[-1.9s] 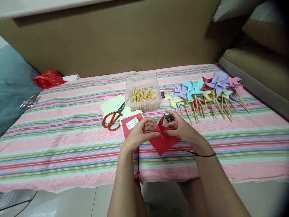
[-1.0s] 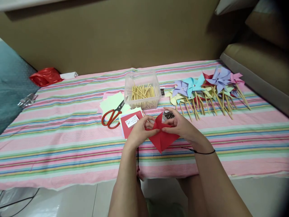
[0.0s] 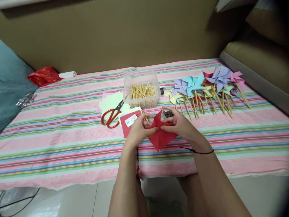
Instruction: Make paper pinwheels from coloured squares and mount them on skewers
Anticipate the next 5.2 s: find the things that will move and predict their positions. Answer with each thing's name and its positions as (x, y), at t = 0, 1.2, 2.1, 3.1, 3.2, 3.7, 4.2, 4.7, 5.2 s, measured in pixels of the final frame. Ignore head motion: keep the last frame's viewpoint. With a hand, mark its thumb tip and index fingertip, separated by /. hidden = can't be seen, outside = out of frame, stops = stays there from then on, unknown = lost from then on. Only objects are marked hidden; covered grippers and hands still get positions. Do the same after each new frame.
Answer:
red paper pinwheel: (160, 130) (158, 126) (148, 115) (150, 117) (150, 117) (150, 118) (150, 118) (149, 117) (153, 120)
left hand: (161, 129)/(153, 119) (159, 126)/(148, 116) (147, 114)/(133, 114) (153, 118)/(138, 116) (153, 118)/(138, 116) (152, 119)/(138, 116) (152, 119)/(137, 116) (149, 118)/(132, 116) (152, 121)/(137, 116)
right hand: (160, 127)/(161, 109) (159, 127)/(161, 107) (156, 123)/(154, 124) (156, 121)/(158, 123) (156, 121)/(158, 123) (155, 122)/(157, 124) (155, 122)/(158, 125) (157, 115)/(163, 110) (155, 122)/(164, 107)

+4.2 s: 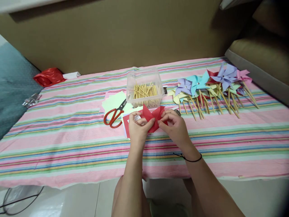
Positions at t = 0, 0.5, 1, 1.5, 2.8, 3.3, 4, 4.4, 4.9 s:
red paper pinwheel: (154, 117) (153, 117) (157, 120) (157, 120) (154, 118) (153, 118) (156, 120) (157, 121) (158, 122)
right hand: (158, 121)/(162, 125) (161, 114)/(166, 110) (158, 121)/(167, 106) (159, 121)/(167, 107) (159, 119)/(157, 119) (160, 118)/(161, 114) (159, 122)/(167, 118) (159, 121)/(167, 111) (159, 123)/(167, 111)

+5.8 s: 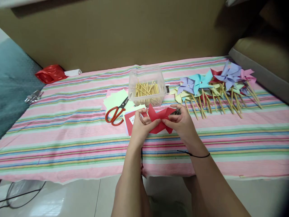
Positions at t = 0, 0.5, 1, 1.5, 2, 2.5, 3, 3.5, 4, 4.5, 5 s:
red paper pinwheel: (161, 119) (160, 119) (159, 119) (157, 116) (158, 116) (156, 115) (156, 116) (156, 116) (156, 116) (155, 115) (152, 114)
small metal thumbtack: hidden hidden hidden hidden hidden hidden (176, 127) (175, 127) (173, 125) (172, 123) (168, 121)
left hand: (162, 119)/(147, 113) (161, 121)/(147, 113) (158, 120)/(145, 113) (157, 116)/(143, 111) (157, 116)/(144, 111) (156, 116)/(142, 111) (156, 116)/(141, 111) (157, 116)/(143, 111) (157, 116)/(143, 111) (156, 116)/(142, 111) (152, 114)/(138, 110)
right hand: (161, 119)/(171, 108) (161, 120)/(170, 109) (162, 118)/(169, 108) (181, 111)/(179, 112) (176, 112)/(174, 116) (180, 113)/(178, 117) (182, 125)/(178, 128) (181, 127)/(175, 131) (180, 128)/(172, 128) (179, 127)/(171, 125) (173, 124)/(170, 122)

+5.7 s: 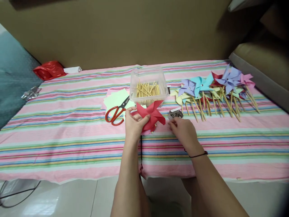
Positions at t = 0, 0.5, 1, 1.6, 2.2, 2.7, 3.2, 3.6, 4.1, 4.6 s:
red paper pinwheel: (152, 115) (153, 115) (155, 116) (158, 116) (159, 116) stops
small metal thumbtack: (169, 123) (172, 118) (173, 117) (163, 121) (163, 121) stops
left hand: (151, 114)/(137, 110) (155, 115)/(139, 110) (157, 115)/(141, 110) (160, 118)/(146, 109) (163, 119)/(149, 109) stops
right hand: (171, 122)/(170, 125) (173, 116)/(173, 119) (172, 117)/(173, 117) (163, 121)/(164, 121) (164, 121)/(164, 120) (165, 120)/(164, 120) (164, 120)/(165, 120) (165, 120)/(165, 121) (165, 120)/(167, 121) (165, 120)/(167, 122)

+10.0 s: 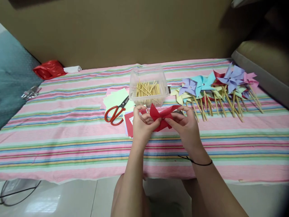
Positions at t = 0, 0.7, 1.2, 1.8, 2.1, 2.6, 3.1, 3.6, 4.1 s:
red paper pinwheel: (162, 117) (165, 117) (154, 113) (124, 113) (122, 117) (119, 114) (131, 120) (155, 117) (152, 119)
wooden skewer: hidden hidden hidden hidden hidden hidden (173, 100) (167, 112) (165, 113)
left hand: (163, 118)/(146, 110) (166, 119)/(152, 109) (155, 114)/(141, 108) (123, 111)/(116, 109) (121, 113)/(115, 111) (116, 113)/(112, 109) (130, 116)/(120, 105) (158, 116)/(144, 105) (153, 114)/(140, 101)
right hand: (165, 118)/(177, 110) (167, 118)/(177, 110) (173, 111)/(175, 107) (160, 95)/(159, 100) (144, 86)/(144, 85) (144, 84)/(144, 81) (169, 99)/(172, 94) (173, 114)/(167, 114) (171, 114)/(167, 118)

